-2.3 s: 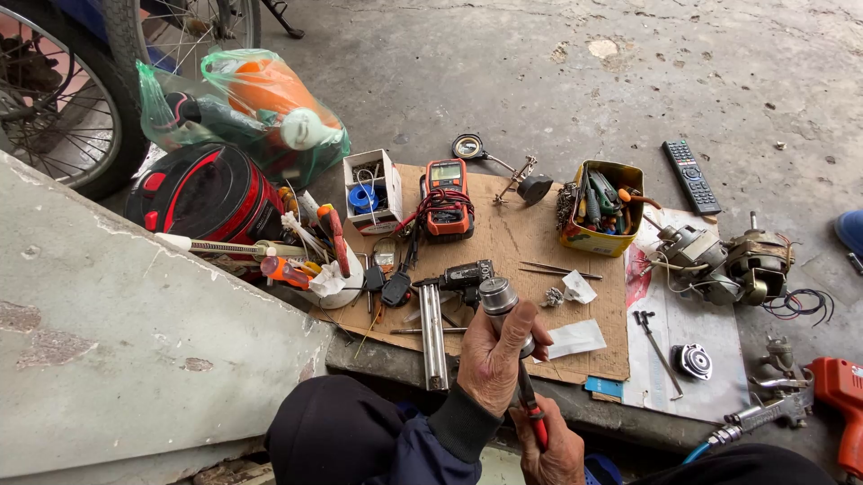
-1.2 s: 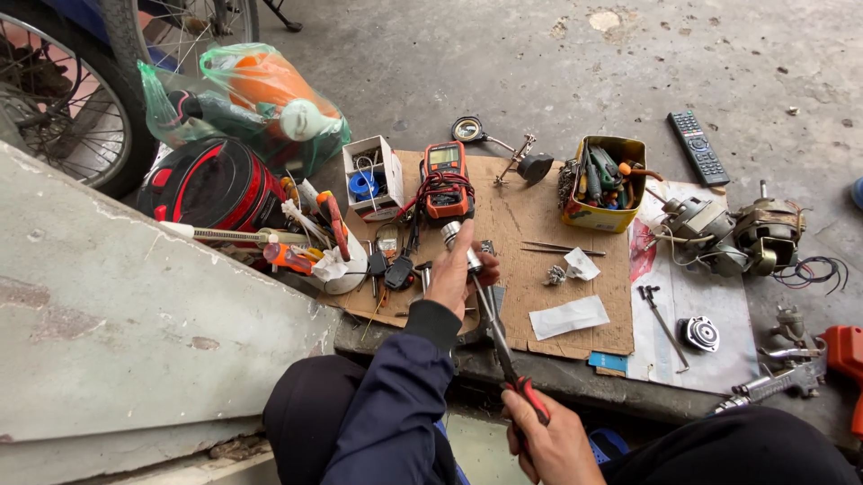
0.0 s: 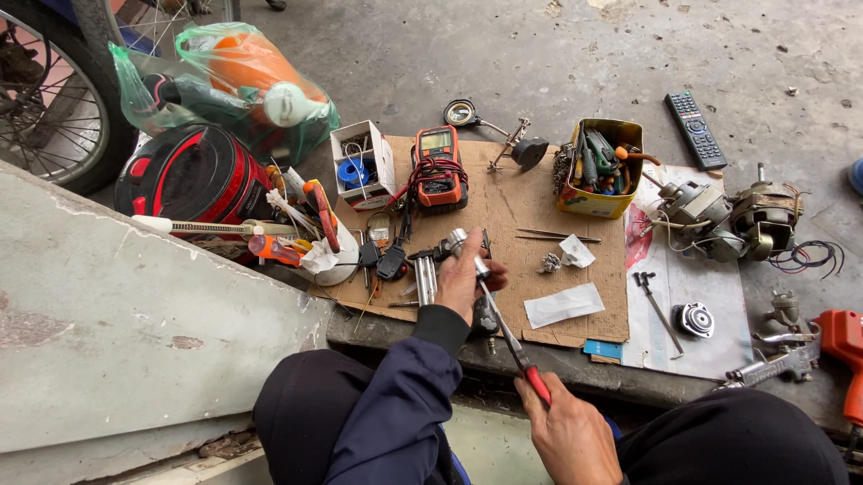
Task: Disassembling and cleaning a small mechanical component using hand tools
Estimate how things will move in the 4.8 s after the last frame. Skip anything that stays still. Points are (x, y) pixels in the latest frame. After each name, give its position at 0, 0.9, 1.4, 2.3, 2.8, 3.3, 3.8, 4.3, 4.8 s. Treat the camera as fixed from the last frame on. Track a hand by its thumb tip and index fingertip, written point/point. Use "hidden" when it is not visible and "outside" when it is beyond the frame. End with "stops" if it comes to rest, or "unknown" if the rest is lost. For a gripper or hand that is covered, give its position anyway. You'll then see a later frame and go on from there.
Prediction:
silver metal cylinder with piston: (467, 252) (462, 246) (460, 245) (461, 249) (466, 256) (456, 248) (462, 255) (480, 267) (481, 267)
left hand: (477, 232)/(485, 252) (471, 225)/(480, 250) (467, 225)/(478, 249) (467, 228)/(478, 251) (474, 236)/(486, 260) (462, 227)/(473, 249) (469, 234)/(480, 256) (490, 245)/(504, 271) (493, 247)/(501, 265)
right hand: (521, 395)/(523, 389) (519, 387)/(541, 405) (518, 386)/(546, 397) (513, 384)/(542, 398) (510, 368)/(534, 384) (516, 382)/(542, 398) (518, 379)/(544, 398) (517, 373)/(541, 389) (524, 380)/(550, 399)

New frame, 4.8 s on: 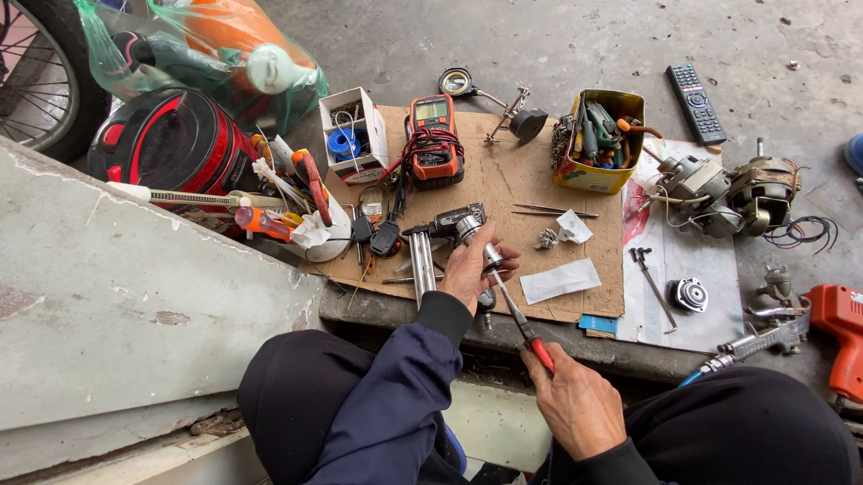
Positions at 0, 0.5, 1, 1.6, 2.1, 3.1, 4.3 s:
silver metal cylinder with piston: (479, 242) (485, 239) (485, 241) (500, 247) (502, 253) (527, 273) (606, 256)
red-handled needle-nose pliers: (527, 331) (560, 316) (550, 315) (551, 317) (557, 319) (619, 285) (619, 285)
left hand: (491, 222)/(499, 241) (515, 244)/(495, 211) (516, 245)/(497, 215) (497, 255)/(501, 220) (495, 254)/(508, 228) (525, 290)/(512, 237) (488, 268)/(468, 278)
right hand: (522, 356)/(547, 375) (551, 331)/(551, 369) (537, 327)/(538, 352) (538, 329)/(538, 350) (543, 328)/(541, 355) (531, 283)/(545, 265) (623, 255)/(630, 261)

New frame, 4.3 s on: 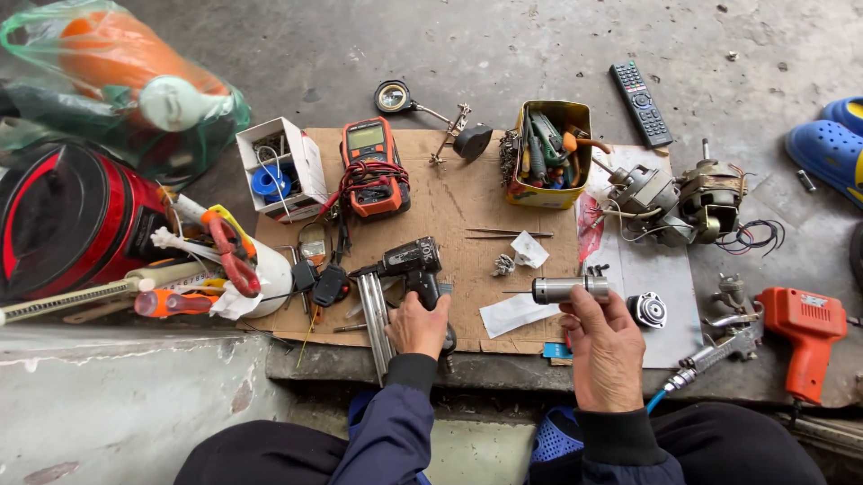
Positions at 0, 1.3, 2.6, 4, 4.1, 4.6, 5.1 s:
silver metal cylinder with piston: (562, 290) (472, 244) (490, 239) stops
black pneumatic nail gun: (413, 269) (337, 341) (364, 313) (402, 298) stops
metal tweezers: (507, 234) (507, 234) (507, 234) (507, 234) (519, 226) (583, 220) (578, 226)
left hand: (446, 297)/(427, 308) (382, 352)/(387, 341) (390, 337)/(403, 327) (414, 330)/(427, 332) (415, 329)/(429, 329) (418, 327)/(437, 325) (409, 328)/(437, 327)
right hand: (578, 292)/(586, 295) (481, 241)/(481, 248) (539, 242)/(539, 238) (544, 224)/(538, 215) (538, 229)/(541, 214) (597, 221)/(604, 222) (569, 229)/(571, 223)

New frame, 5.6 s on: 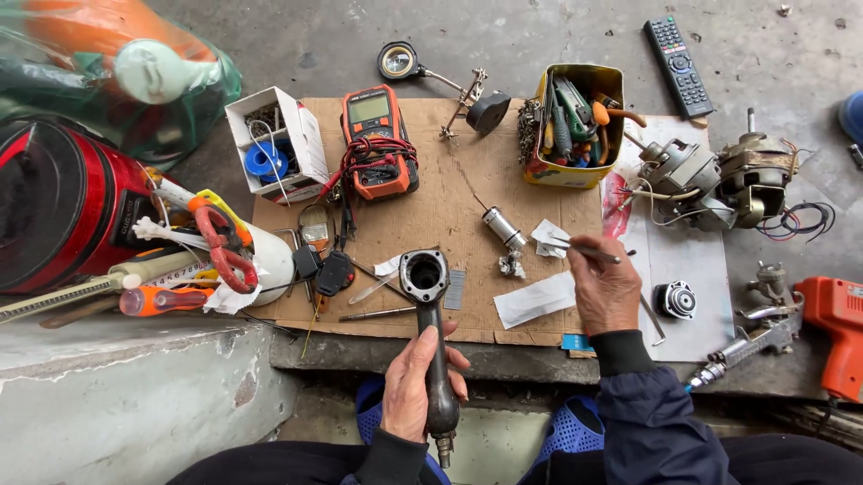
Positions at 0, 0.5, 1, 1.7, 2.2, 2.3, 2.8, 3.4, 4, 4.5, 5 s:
black pneumatic nail gun: (427, 309) (434, 307) (422, 317) (438, 328) (433, 326) (434, 327) (436, 321) (435, 314) (418, 318) (423, 324) (428, 344)
metal tweezers: (580, 249) (605, 257) (542, 336) (521, 396) (535, 398) (537, 399) (539, 417) (539, 411) (535, 391) (568, 362) (542, 347)
small white tissue piece: (550, 238) (548, 251) (471, 322) (475, 356) (473, 360) (473, 360) (480, 359) (482, 352) (468, 353) (495, 295) (467, 301)
left hand: (429, 334)/(458, 326) (459, 332)/(460, 329) (476, 348)/(459, 336) (472, 373)/(458, 355) (464, 371)/(456, 351) (466, 370)/(457, 352) (472, 361)/(466, 344) (472, 342)/(469, 333) (462, 344)/(454, 338) (445, 357)/(434, 356) (447, 371)/(452, 385)
right hand: (571, 252)/(573, 244) (587, 250)/(595, 250) (529, 323)/(543, 319) (505, 383)/(504, 365) (519, 380)/(517, 365) (519, 383)/(517, 368) (517, 399)/(515, 391) (518, 390)/(515, 377) (521, 372)/(519, 360) (548, 331)/(557, 325) (546, 326)/(554, 325)

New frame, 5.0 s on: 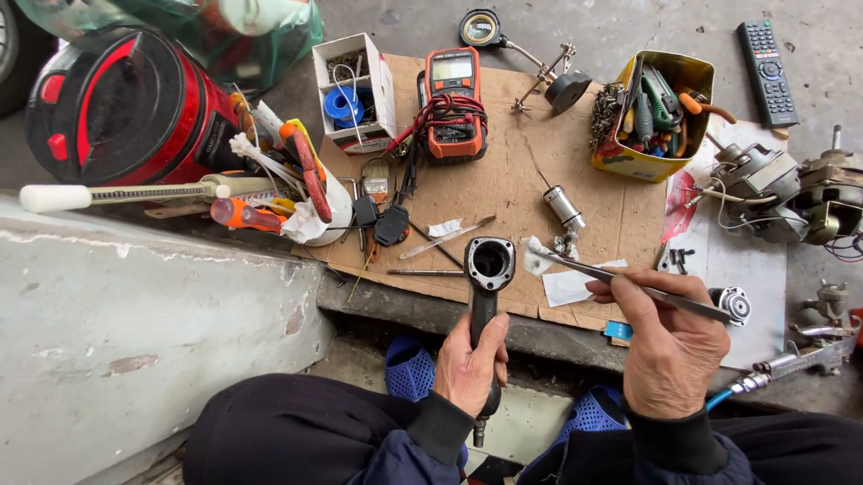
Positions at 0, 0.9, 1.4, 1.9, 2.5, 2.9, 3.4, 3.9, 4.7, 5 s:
black pneumatic nail gun: (485, 292) (483, 313) (454, 307) (441, 295) (460, 308) stops
metal tweezers: (634, 286) (632, 353) (655, 316) (619, 273) (534, 314) (532, 320) (530, 318) (536, 315) (537, 313) (519, 319)
small white tissue piece: (535, 253) (552, 304) (564, 273) (534, 239) (489, 277) (484, 283) (479, 291) stops
left hand: (503, 318)/(501, 335) (498, 353)/(483, 353) (474, 353)/(470, 344) (464, 344)/(467, 331) (486, 356)/(484, 341) (485, 362)/(484, 347) (486, 363)/(485, 350) (484, 360)/(483, 346) (486, 364)/(484, 348) (477, 361)/(471, 346)
right hand: (621, 281)/(630, 281) (611, 339)/(620, 343) (642, 303)/(650, 310) (604, 265)/(615, 268) (516, 304)/(517, 304) (512, 311)/(515, 312) (510, 315)/(515, 311) (513, 313)/(515, 313) (513, 309)/(519, 307) (504, 310)/(504, 312)

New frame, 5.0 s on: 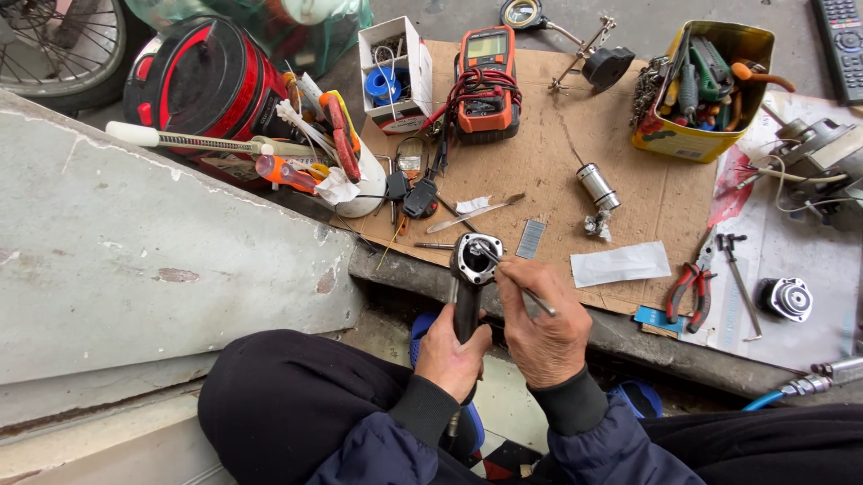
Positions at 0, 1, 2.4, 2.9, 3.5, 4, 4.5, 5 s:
black pneumatic nail gun: (471, 284) (472, 284) (475, 278) (479, 271) (485, 271) (488, 274) (492, 273) (494, 269)
metal tweezers: (518, 280) (530, 284) (521, 280) (531, 284) (556, 286) (562, 270) (556, 282) (558, 279)
small white tissue piece: (477, 248) (477, 256) (481, 250) (495, 253) (501, 262) (508, 265) (516, 268) hidden
left hand: (484, 331)/(482, 319) (490, 327)/(484, 320) (496, 320)/(482, 313) (499, 313)/(477, 309) (502, 316)/(477, 313) (505, 321)/(479, 317) stops
right hand: (503, 271)/(502, 272) (517, 277)/(518, 279) (507, 272)/(504, 269) (520, 276)/(510, 274) (541, 281)/(538, 278) (540, 271)/(540, 265) (542, 284)/(540, 280) (540, 272)/(534, 255)

